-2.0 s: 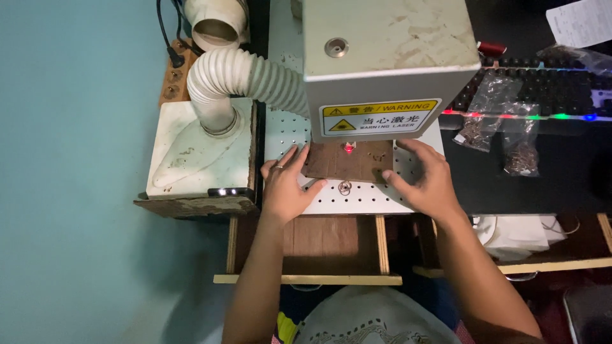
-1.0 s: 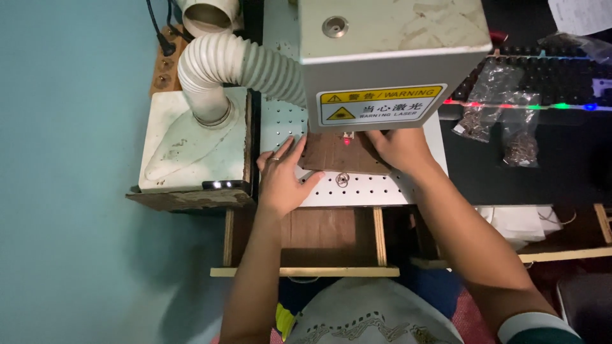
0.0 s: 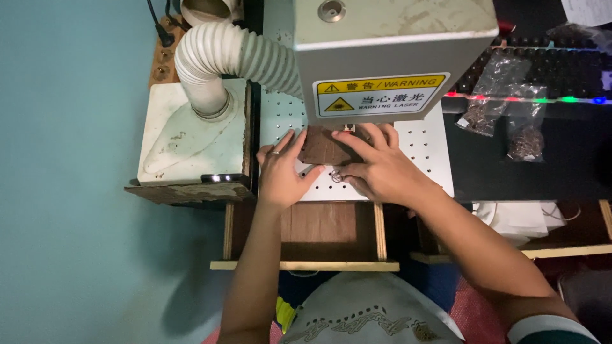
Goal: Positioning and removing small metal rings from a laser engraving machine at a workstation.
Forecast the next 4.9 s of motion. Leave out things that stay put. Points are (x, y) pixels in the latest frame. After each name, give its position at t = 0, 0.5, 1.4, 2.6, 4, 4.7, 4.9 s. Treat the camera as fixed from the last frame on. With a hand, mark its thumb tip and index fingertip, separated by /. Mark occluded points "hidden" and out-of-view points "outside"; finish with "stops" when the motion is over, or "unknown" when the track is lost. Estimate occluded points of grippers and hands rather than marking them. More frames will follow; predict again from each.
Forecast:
small metal ring: (339, 173) (354, 162) (357, 146) (348, 133) stops
left hand: (323, 168)/(304, 130) (320, 167)/(304, 133) (339, 157)/(338, 150) (342, 135)/(343, 128) (322, 172)/(304, 132) stops
right hand: (345, 177)/(344, 173) (356, 166)/(355, 164) (358, 147)/(357, 146) (354, 134)/(354, 129) (378, 175)/(385, 133) stops

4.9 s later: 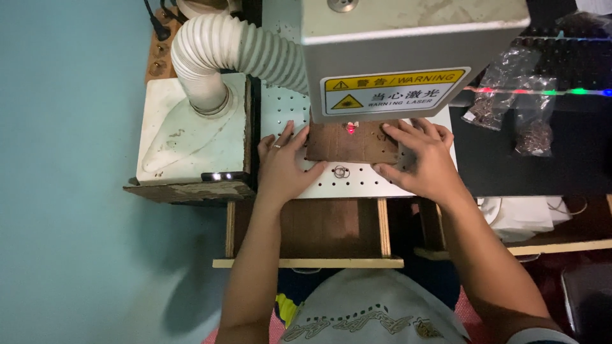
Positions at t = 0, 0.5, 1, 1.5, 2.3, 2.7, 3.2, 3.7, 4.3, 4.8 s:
left hand: (325, 169)/(306, 129) (325, 169)/(306, 128) (325, 169)/(306, 128) (324, 170)/(304, 126) (325, 170)/(304, 126) (324, 171)/(304, 127) (324, 170)/(302, 125) (333, 179)/(332, 174) (349, 180)/(345, 175) (346, 177)/(347, 172)
right hand: (382, 168)/(386, 127) (382, 169)/(386, 127) (383, 170)/(387, 127) (382, 170)/(388, 128) (393, 139)/(406, 113) (353, 127)/(357, 122) (363, 127)/(364, 121) (369, 115)/(369, 101) (377, 117)/(376, 108) (388, 118)/(384, 110)

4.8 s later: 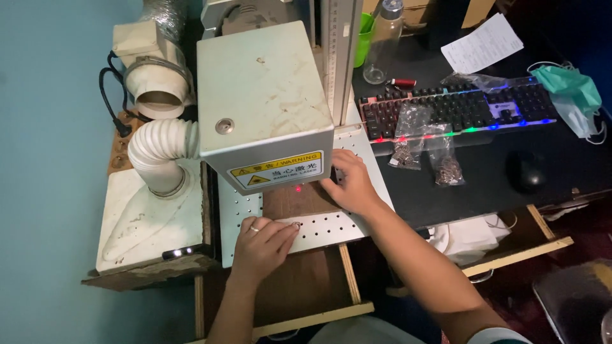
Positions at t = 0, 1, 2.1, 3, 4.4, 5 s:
small metal ring: (295, 225) (298, 221) (292, 213) (292, 189) hidden (293, 191)
left hand: (297, 233)/(296, 228) (296, 224)/(297, 213) (287, 210)/(291, 209) (291, 193)/(285, 189) (289, 189)/(282, 181) (292, 200)/(287, 185)
right hand: (322, 176)/(318, 170) (305, 221)/(302, 219) (297, 218)/(296, 208) (295, 183)/(300, 179) (297, 186)/(307, 188) (304, 184)/(298, 178)

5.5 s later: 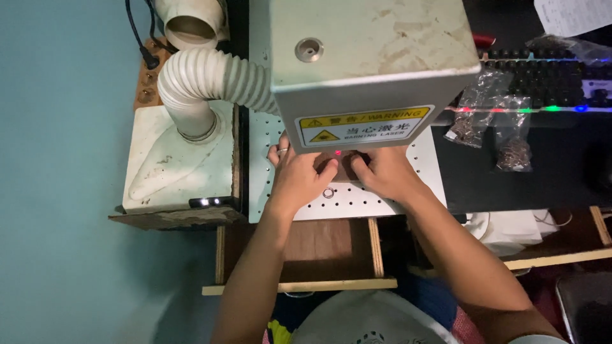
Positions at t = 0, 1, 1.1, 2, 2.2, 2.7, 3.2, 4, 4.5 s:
left hand: (332, 165)/(328, 143) (315, 186)/(293, 154) (314, 186)/(292, 154) (315, 186)/(292, 153) (316, 186)/(293, 153) (319, 189)/(295, 151) (320, 189)/(299, 146) (316, 180)/(296, 148) (303, 181)/(296, 173)
right hand: (356, 155)/(350, 153) (367, 188)/(380, 144) (367, 188)/(381, 143) (367, 189)/(380, 142) (366, 190)/(380, 140) (368, 190)/(384, 139) (368, 196)/(391, 133) (358, 159)/(362, 145) (352, 137)/(356, 129)

